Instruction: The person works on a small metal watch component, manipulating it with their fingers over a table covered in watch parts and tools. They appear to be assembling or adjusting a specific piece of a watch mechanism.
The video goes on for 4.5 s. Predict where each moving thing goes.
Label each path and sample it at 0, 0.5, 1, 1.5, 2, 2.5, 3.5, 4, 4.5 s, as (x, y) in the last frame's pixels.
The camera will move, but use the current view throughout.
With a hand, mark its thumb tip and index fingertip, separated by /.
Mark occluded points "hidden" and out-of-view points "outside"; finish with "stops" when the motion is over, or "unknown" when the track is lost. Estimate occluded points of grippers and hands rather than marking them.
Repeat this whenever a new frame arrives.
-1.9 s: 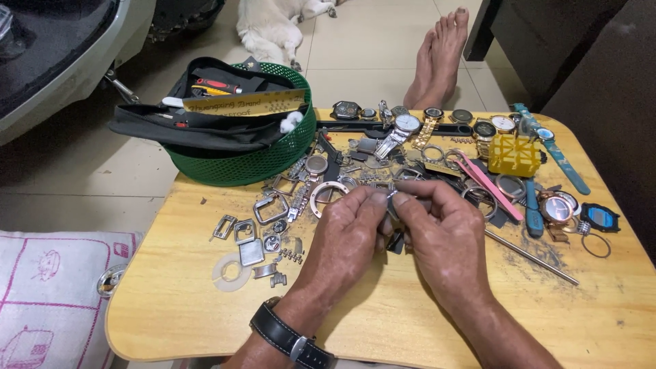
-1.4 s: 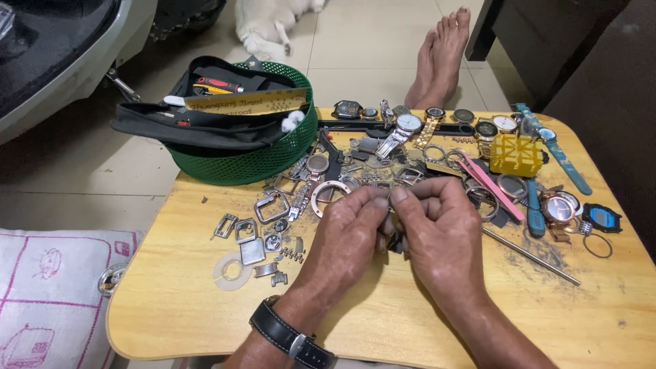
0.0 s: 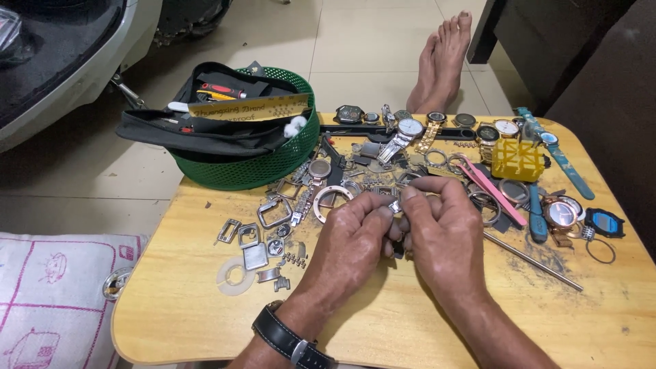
right hand: (409, 198)/(413, 186) (406, 198)/(411, 190) (412, 190)/(415, 187) (404, 199)/(409, 190) (400, 206)/(405, 193) (400, 207)/(403, 197) (399, 204)/(405, 193) (405, 196)/(408, 191) (423, 187)/(424, 180)

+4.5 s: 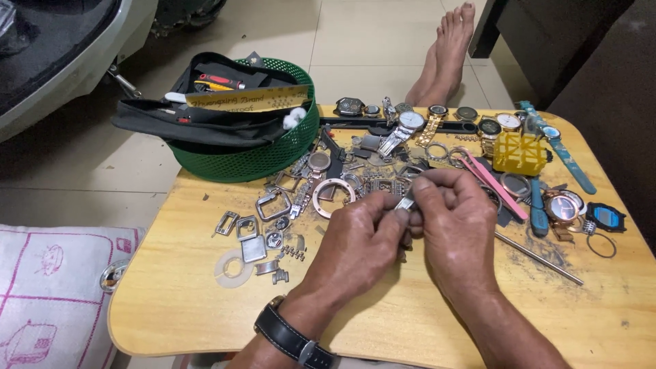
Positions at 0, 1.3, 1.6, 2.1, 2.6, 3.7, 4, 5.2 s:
small silver metal watch band piece: (405, 205) (398, 207) (403, 210) (403, 212) (402, 209) (393, 206) (392, 212) (388, 204)
left hand: (396, 217)/(412, 217) (390, 212)/(397, 221) (396, 216)/(400, 226) (397, 219)/(404, 229) (394, 214)/(403, 219) (387, 214)/(393, 229) (382, 216)/(388, 232) (383, 213)/(388, 232)
right hand: (424, 184)/(425, 176) (408, 202)/(408, 192) (416, 195)/(416, 183) (414, 198)/(415, 187) (413, 197)/(415, 187) (402, 203)/(406, 193) stops

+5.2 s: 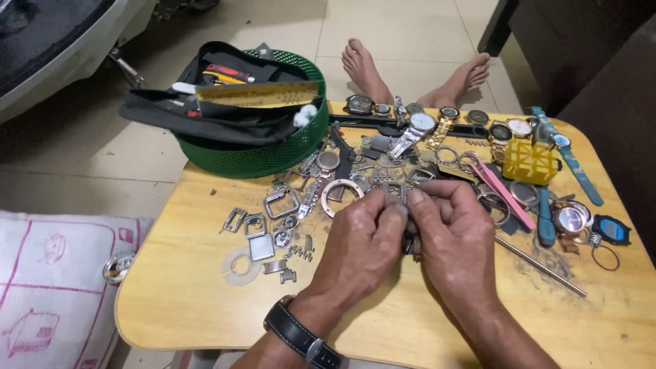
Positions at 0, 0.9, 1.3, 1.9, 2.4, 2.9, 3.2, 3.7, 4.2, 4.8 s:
small silver metal watch band piece: (404, 203) (407, 207) (407, 208) (409, 208) (410, 211) (415, 208) stops
left hand: (399, 211)/(403, 230) (392, 209)/(411, 214) (394, 211)/(412, 216) (393, 214)/(411, 214) (397, 213)/(415, 215) (400, 212)/(416, 212) (403, 212)/(416, 213) (402, 209)/(416, 209) (405, 210)/(419, 213) (408, 212)/(418, 216)
right hand: (414, 200)/(417, 192) (418, 192)/(422, 188) (427, 193)/(429, 184) (429, 192)/(430, 181) (426, 199)/(431, 188) (437, 197)/(437, 189) (436, 198)/(432, 190) (436, 199)/(431, 190) (435, 199)/(433, 190) (429, 203)/(440, 190)

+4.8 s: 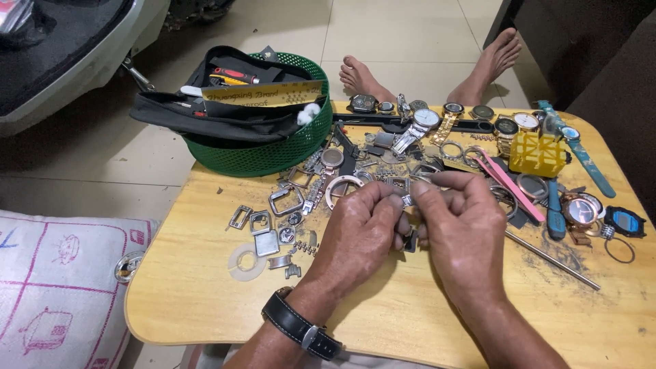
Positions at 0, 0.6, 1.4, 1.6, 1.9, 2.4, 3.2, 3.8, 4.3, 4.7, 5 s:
right hand: (420, 194)/(432, 180) (414, 196)/(422, 183) (416, 191)/(418, 181) (413, 190)/(417, 179) (429, 189)/(430, 178) (424, 188)/(427, 176) (420, 185)/(421, 174) (418, 189)/(421, 179) (420, 192)/(418, 185) (425, 187)/(425, 181) (420, 188)/(421, 181)

